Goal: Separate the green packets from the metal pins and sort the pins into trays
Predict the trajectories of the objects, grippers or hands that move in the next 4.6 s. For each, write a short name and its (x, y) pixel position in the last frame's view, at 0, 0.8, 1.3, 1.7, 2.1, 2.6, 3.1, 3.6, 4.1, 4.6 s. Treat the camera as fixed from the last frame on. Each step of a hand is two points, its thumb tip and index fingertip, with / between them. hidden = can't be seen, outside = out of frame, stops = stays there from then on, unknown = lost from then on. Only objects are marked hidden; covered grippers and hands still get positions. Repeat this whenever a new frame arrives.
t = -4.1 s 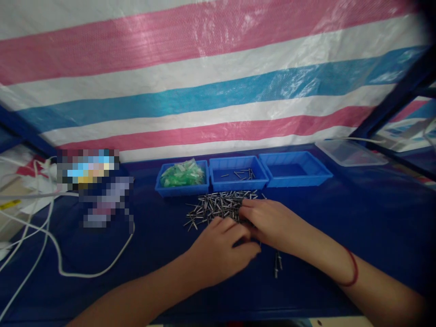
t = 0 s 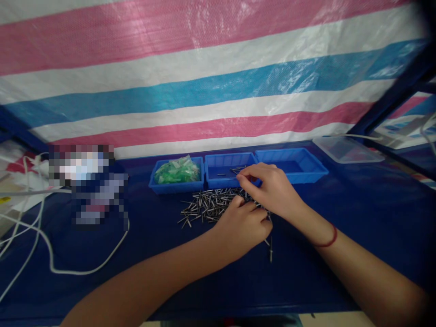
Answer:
metal pin: hidden hidden (285, 235) (254, 208) (228, 186) (226, 190) (227, 188) (225, 161) hidden hidden
left hand: (265, 225)/(262, 228) (264, 220)/(266, 219) (274, 229)/(277, 232) (231, 193)/(240, 192) (230, 193)/(230, 188) (231, 195)/(232, 194) (226, 191)/(224, 191) (203, 174)/(204, 167) (253, 249)/(256, 246) (271, 262)/(272, 259)
right hand: (241, 177)/(241, 185) (239, 180)/(240, 188) (250, 169)/(248, 177) (234, 187)/(232, 193) (231, 187)/(227, 187) (230, 190)/(228, 193) (231, 191)/(226, 194) (228, 166)/(227, 167) (268, 209)/(262, 210) (261, 209)/(254, 216)

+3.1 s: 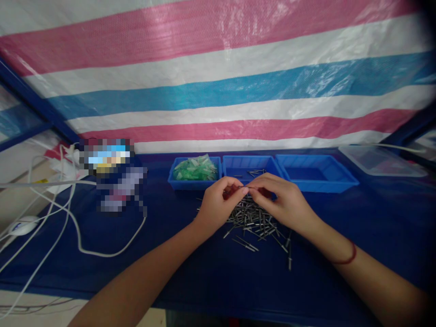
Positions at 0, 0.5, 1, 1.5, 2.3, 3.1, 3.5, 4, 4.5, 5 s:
metal pin: (247, 188) (245, 161) hidden hidden hidden hidden hidden hidden hidden hidden
left hand: (247, 191)/(243, 191) (225, 172)/(226, 165) (273, 252)/(276, 249) (292, 267)/(292, 265) (279, 254)/(278, 250) (277, 254)/(275, 252) (278, 255)/(275, 251) (280, 256)/(275, 251) (279, 255)/(275, 252) (274, 252)/(275, 252)
right hand: (253, 191)/(246, 194) (248, 166)/(246, 168) (290, 213)/(282, 214) (281, 213)/(273, 219) (267, 221)/(269, 227) (267, 220)/(265, 219) (270, 227)/(267, 231) (267, 224)/(270, 230) (267, 224)/(271, 230) (277, 216)/(273, 222)

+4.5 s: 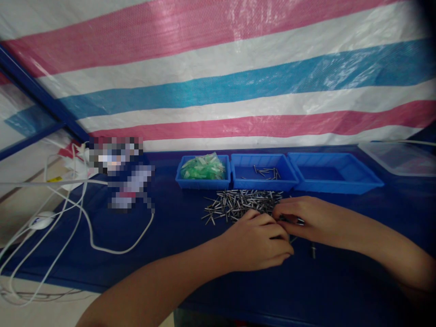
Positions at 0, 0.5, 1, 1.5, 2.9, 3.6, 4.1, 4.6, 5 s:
metal pin: hidden hidden hidden (272, 205) (267, 197) hidden hidden hidden hidden
left hand: (292, 258)/(288, 255) (287, 255)/(287, 254) (286, 254)/(288, 251) (268, 216)/(273, 204) (266, 203)/(265, 204) (250, 202)/(255, 200) (245, 202)/(253, 200) (250, 205)/(256, 203) (253, 197)/(262, 194)
right hand: (278, 225)/(283, 232) (290, 218)/(286, 224) (287, 218)/(292, 226) (281, 211)/(282, 215) (273, 200)/(272, 202) (280, 177)/(276, 177) (273, 223)/(275, 230) (266, 222)/(266, 226) (270, 214)/(269, 219)

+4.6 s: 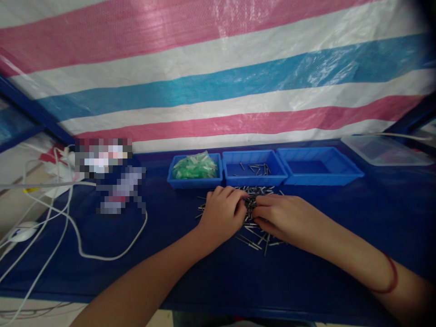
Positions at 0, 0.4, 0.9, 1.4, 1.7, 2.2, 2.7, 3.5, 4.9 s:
metal pin: hidden hidden (257, 192) (258, 198) (258, 190) (253, 167) hidden hidden hidden
left hand: (242, 202)/(248, 200) (245, 194)/(253, 191) (261, 203)/(265, 203) (261, 206)/(263, 206) (252, 196)/(252, 194) (242, 196)/(244, 186) (241, 202)/(241, 199) stops
right hand: (258, 218)/(258, 222) (261, 210)/(261, 215) (259, 194)/(261, 200) (261, 203)/(256, 202) (264, 196)/(256, 192) (262, 174)/(259, 170) (263, 193)/(261, 197) (245, 219)/(245, 224) (244, 214)/(246, 217)

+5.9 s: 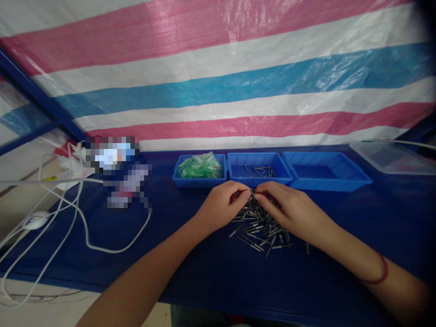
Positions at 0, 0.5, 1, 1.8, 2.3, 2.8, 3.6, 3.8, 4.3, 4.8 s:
metal pin: (252, 192) (256, 192) (257, 195) (248, 168) hidden hidden hidden hidden hidden hidden
metal pin: hidden hidden hidden hidden hidden hidden (245, 202) (248, 201) (255, 166) hidden
left hand: (250, 194)/(252, 198) (253, 197)/(256, 200) (257, 201)/(255, 202) (242, 188)/(237, 198) (239, 189)/(234, 198) (236, 193)/(240, 195) (252, 209)/(251, 206) (251, 209)/(251, 207) (229, 188)/(233, 181) (228, 191)/(237, 190)
right hand: (259, 198)/(255, 198) (261, 196)/(260, 197) (264, 199)/(261, 201) (255, 169)/(257, 170) (250, 218)/(252, 224) (248, 216)/(248, 222) (249, 204)/(248, 205) (251, 204)/(246, 206) (262, 174)/(258, 168) (238, 220)/(234, 219)

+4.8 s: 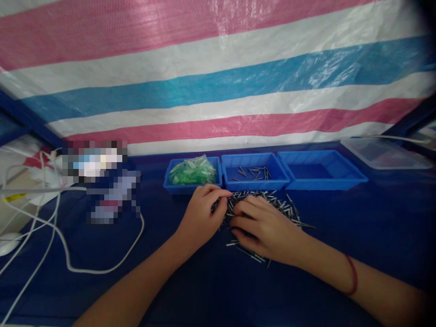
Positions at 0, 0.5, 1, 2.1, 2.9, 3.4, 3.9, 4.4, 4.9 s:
left hand: (225, 199)/(234, 196) (237, 204)/(241, 203) (243, 210)/(244, 209) (233, 206)/(236, 202) (243, 212)/(243, 210) (246, 217)/(245, 217) (240, 208)/(239, 202) (229, 213)/(236, 214) (236, 215)/(242, 216)
right hand: (236, 229)/(233, 228) (246, 210)/(238, 211) (248, 205)/(247, 200) (262, 186)/(260, 183) (250, 212)/(242, 211) (248, 209)/(247, 207) (252, 201)/(246, 200) (261, 214)/(264, 219) (278, 237)/(283, 247)

